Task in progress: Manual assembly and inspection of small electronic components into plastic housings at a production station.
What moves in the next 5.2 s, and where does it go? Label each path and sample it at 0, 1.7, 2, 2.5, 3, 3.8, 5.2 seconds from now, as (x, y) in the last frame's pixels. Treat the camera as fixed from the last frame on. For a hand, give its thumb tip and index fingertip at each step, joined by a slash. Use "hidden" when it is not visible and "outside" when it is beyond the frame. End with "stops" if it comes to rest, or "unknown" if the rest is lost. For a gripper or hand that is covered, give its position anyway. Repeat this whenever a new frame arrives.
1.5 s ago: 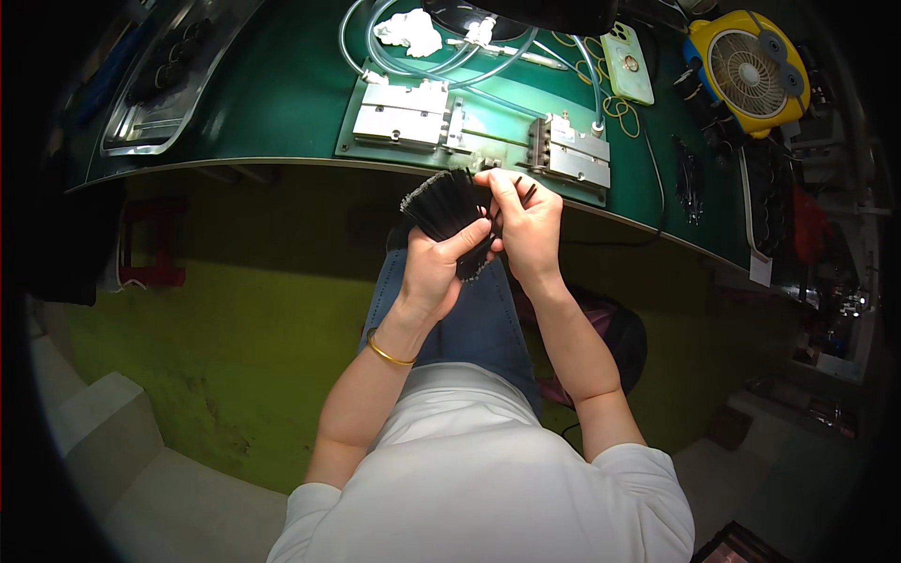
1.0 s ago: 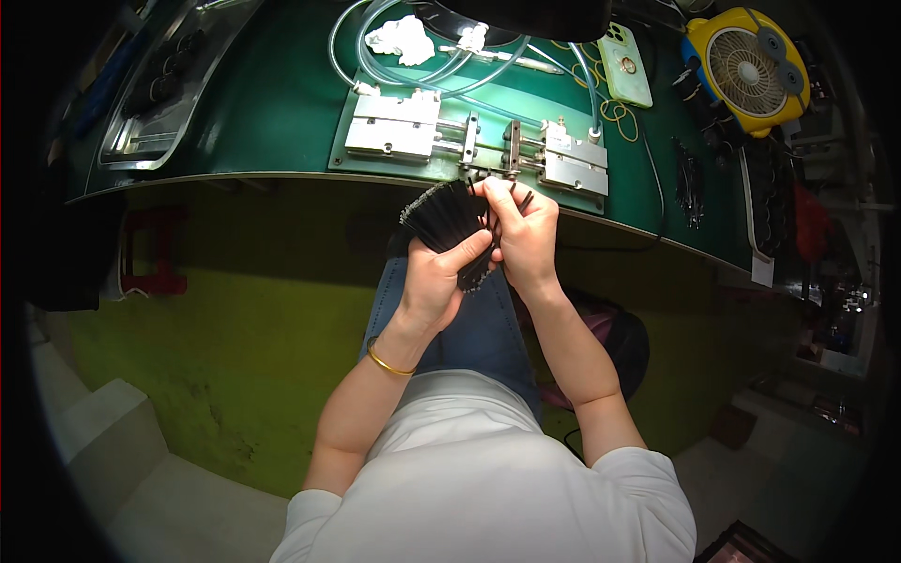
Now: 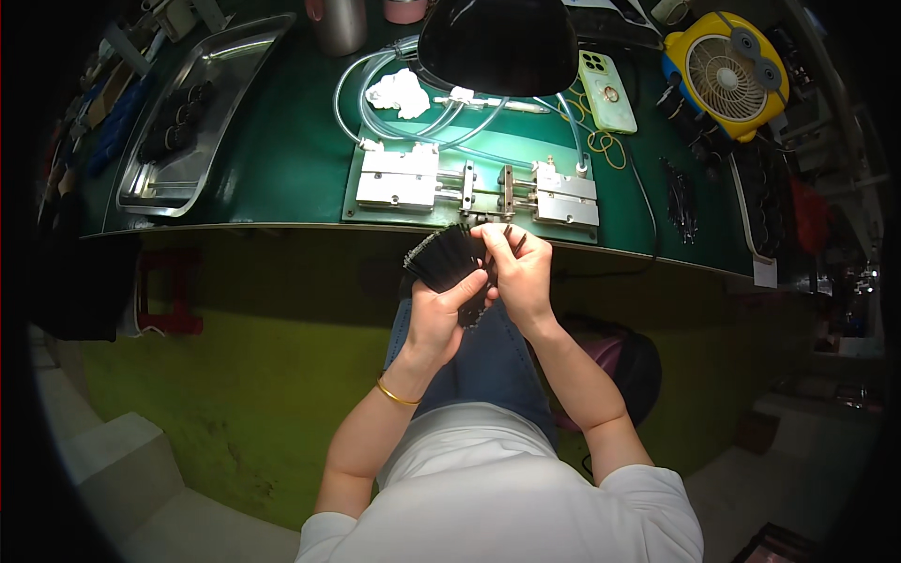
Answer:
bundle of short black wires: (452, 265) (476, 296) (476, 284) (472, 283) (455, 268) stops
left hand: (483, 275)/(481, 261) (502, 306)/(503, 300) (501, 294)/(501, 282) (497, 293)/(496, 275) (486, 278)/(486, 260) stops
right hand: (488, 227)/(475, 238) (509, 269)/(501, 285) (505, 259)/(497, 273) (498, 258)/(492, 267) (487, 235)/(476, 244) (489, 227)/(474, 238) (491, 227)/(477, 239)

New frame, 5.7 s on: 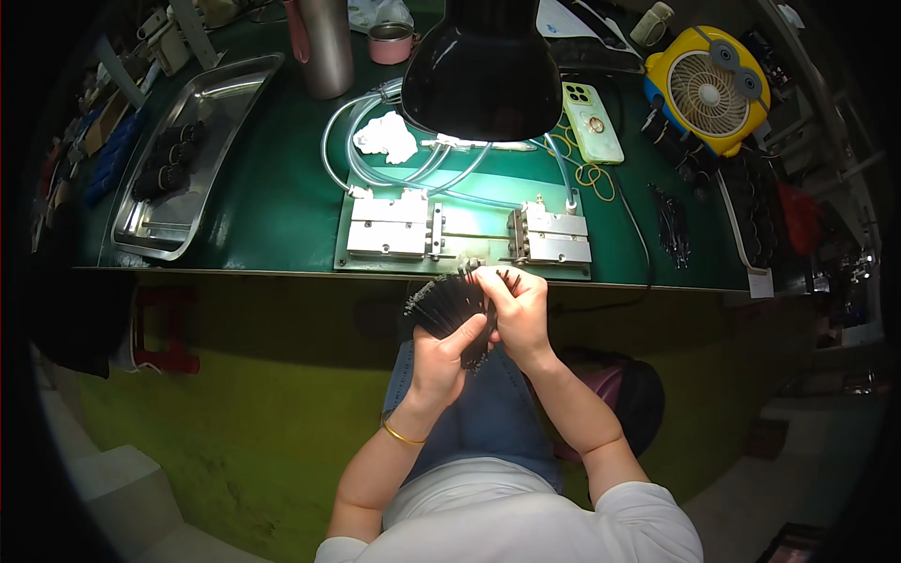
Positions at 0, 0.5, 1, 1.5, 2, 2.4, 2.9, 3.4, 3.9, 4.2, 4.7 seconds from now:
right hand: (483, 270)/(472, 288) (483, 271)/(472, 290) (481, 274)/(467, 283) (482, 270)/(470, 284) (484, 267)/(472, 285) (480, 272)/(470, 290) (481, 266)/(467, 281) (502, 264)/(490, 274) (491, 272)/(484, 277) (479, 271)/(468, 278) (496, 279)/(485, 287)

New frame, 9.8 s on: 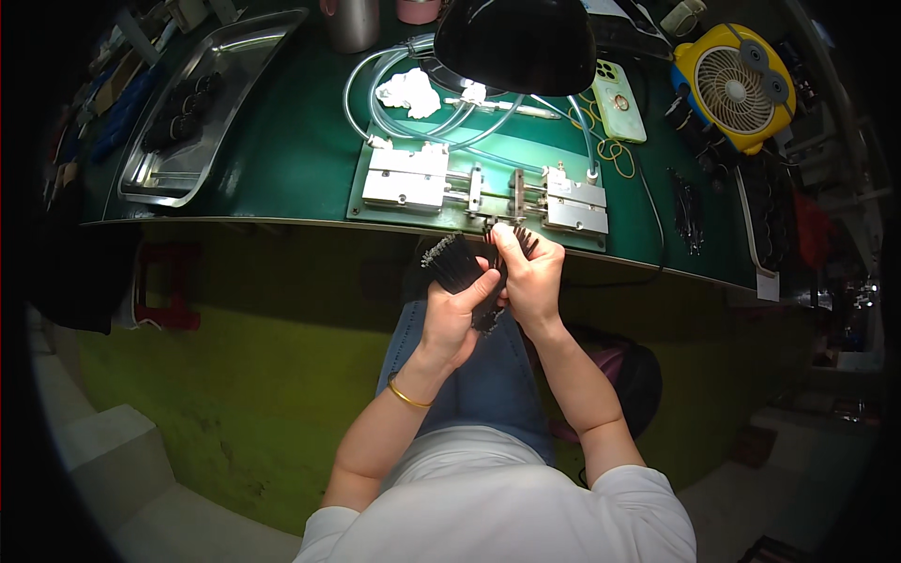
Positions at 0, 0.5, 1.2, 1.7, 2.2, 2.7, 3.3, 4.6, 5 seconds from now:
bundle of short black wires: (463, 270) (463, 272) (467, 269) (460, 275) (461, 270) (471, 268) (512, 351) (471, 277) (465, 271)
right hand: (499, 227)/(487, 245) (497, 232)/(484, 243) (498, 228)/(488, 245) (497, 235)/(482, 246) (498, 230)/(485, 240) (505, 235)/(492, 252) (549, 318)/(532, 333) (501, 244)/(492, 262) (497, 235)/(486, 248)

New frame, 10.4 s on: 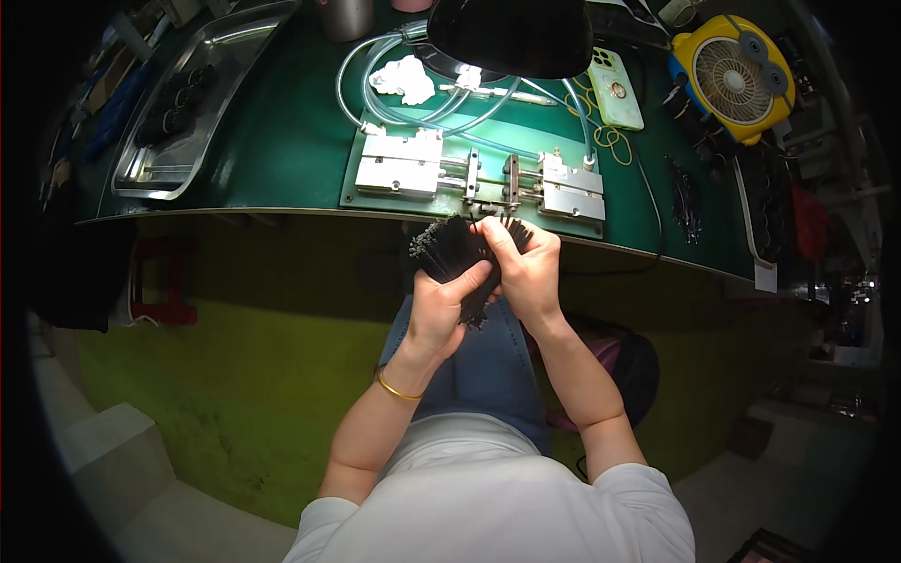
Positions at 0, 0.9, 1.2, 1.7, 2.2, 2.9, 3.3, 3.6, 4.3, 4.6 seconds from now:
bundle of short black wires: (456, 253) (450, 242) (478, 256) (478, 246) (464, 252) (478, 252) (493, 243) (490, 249) (462, 258) (455, 254)
left hand: (488, 265)/(490, 251) (491, 257)/(488, 242) (502, 264)/(500, 247) (505, 255)/(506, 242) (497, 256)/(498, 239) (499, 251)/(499, 238) (515, 254)/(516, 239) (513, 257)/(514, 242) (490, 272)/(492, 257) (485, 265)/(484, 251)
right hand: (489, 222)/(476, 236) (493, 211)/(481, 227) (506, 221)/(497, 234) (509, 212)/(501, 230) (500, 214)/(492, 231) (505, 215)/(498, 232) (521, 210)/(512, 226) (521, 214)/(512, 228) (494, 228)/(481, 241) (491, 221)/(478, 236)

